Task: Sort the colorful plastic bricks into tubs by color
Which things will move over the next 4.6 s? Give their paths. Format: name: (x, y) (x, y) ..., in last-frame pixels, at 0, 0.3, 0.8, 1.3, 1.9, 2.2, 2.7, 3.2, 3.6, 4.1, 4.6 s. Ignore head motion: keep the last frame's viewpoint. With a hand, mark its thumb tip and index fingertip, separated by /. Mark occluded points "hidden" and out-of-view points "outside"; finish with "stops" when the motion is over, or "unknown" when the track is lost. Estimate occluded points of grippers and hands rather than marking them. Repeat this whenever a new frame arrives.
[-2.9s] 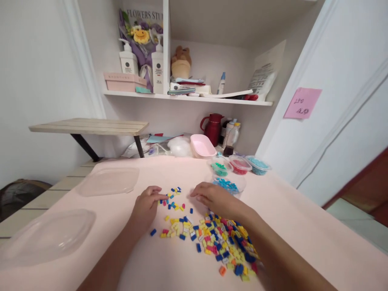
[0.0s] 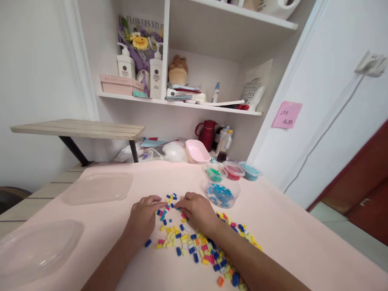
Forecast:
pile of mixed colorful bricks: (205, 247) (205, 247) (205, 247) (205, 247) (205, 247) (205, 247) (205, 247) (205, 247) (205, 247) (198, 248) (201, 240)
left hand: (151, 212)/(167, 206) (146, 206)/(158, 201) (142, 203)/(150, 200) (143, 205)/(151, 203) (142, 208)/(153, 207) (142, 209)/(153, 207) (142, 208)/(152, 205) (144, 202)/(152, 202) (145, 203)/(153, 204) (143, 205)/(152, 203) (142, 207)/(153, 204)
right hand: (182, 209)/(174, 208) (186, 207)/(178, 208) (234, 168)/(229, 167) (221, 174)/(210, 172) (173, 197)/(164, 199) (171, 208)/(165, 208) (209, 177)/(207, 177) (263, 187)/(250, 184) outside/(254, 228) (208, 234)/(196, 216) (170, 215)/(162, 214)

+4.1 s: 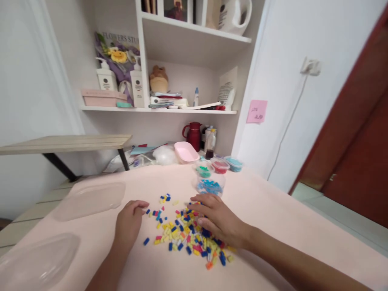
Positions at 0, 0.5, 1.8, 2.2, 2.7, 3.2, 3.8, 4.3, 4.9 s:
small light blue brick: (159, 215) hidden (184, 182) (214, 157) hidden hidden hidden hidden hidden
right hand: (199, 223)/(188, 209) (166, 214)/(159, 215) (184, 180)/(182, 182) (218, 159)/(214, 160) (210, 168)/(205, 168) (191, 191)/(183, 191) (199, 175)/(195, 174) (200, 174)/(194, 174) (163, 221)/(155, 225)

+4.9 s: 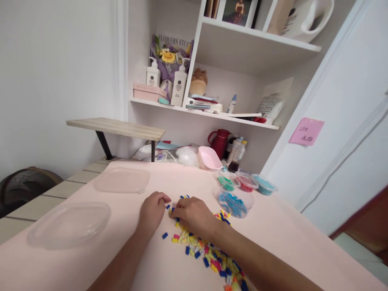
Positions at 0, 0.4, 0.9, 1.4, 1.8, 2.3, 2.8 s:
clear tub of blue bricks: (233, 204) (233, 204) (233, 204) (230, 200) (221, 179) (207, 175) (211, 176)
left hand: (160, 202)/(169, 203) (160, 203)/(169, 204) (160, 202)/(169, 202) (161, 200)/(168, 201) (161, 200)/(168, 200) (161, 199)/(168, 200) (170, 193)/(171, 192)
right hand: (181, 218)/(173, 220) (184, 214)/(176, 214) (223, 192)/(220, 194) (238, 207)/(233, 200) (231, 190)/(229, 193) (215, 177)/(211, 166) (253, 221)/(244, 208)

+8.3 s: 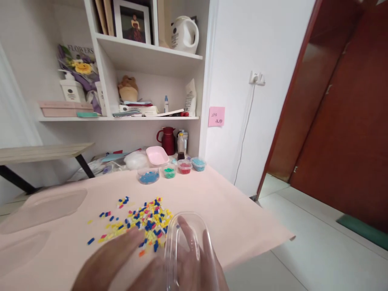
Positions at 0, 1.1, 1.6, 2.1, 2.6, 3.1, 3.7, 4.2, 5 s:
empty clear plastic tub: (189, 251) hidden hidden (183, 195) stops
pile of mixed colorful bricks: (144, 222) (144, 222) (144, 222) (144, 222) (144, 222) (120, 224) (125, 222) (128, 225) (116, 234)

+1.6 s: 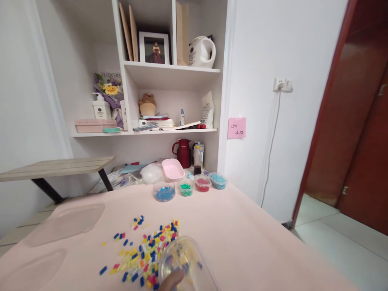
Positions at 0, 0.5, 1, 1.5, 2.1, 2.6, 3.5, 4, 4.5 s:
pile of mixed colorful bricks: (149, 255) (149, 255) (149, 255) (134, 255) (139, 251) (142, 254) (130, 266) (140, 259) (139, 259)

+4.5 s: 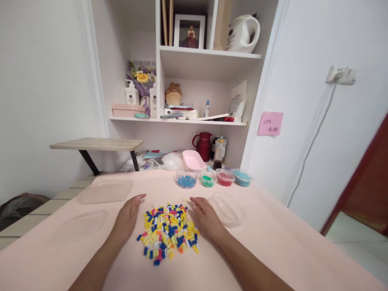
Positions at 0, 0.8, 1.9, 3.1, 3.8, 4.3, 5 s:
left hand: (140, 198)/(146, 196) (142, 201)/(147, 204) (139, 198)/(143, 202) (136, 197)/(140, 202) (138, 199)/(142, 206) stops
right hand: (193, 205)/(190, 198) (190, 215)/(182, 218) (192, 220)/(182, 218) (193, 212)/(190, 213) (183, 194)/(180, 194) (161, 199)/(160, 200) (198, 213)/(191, 217)

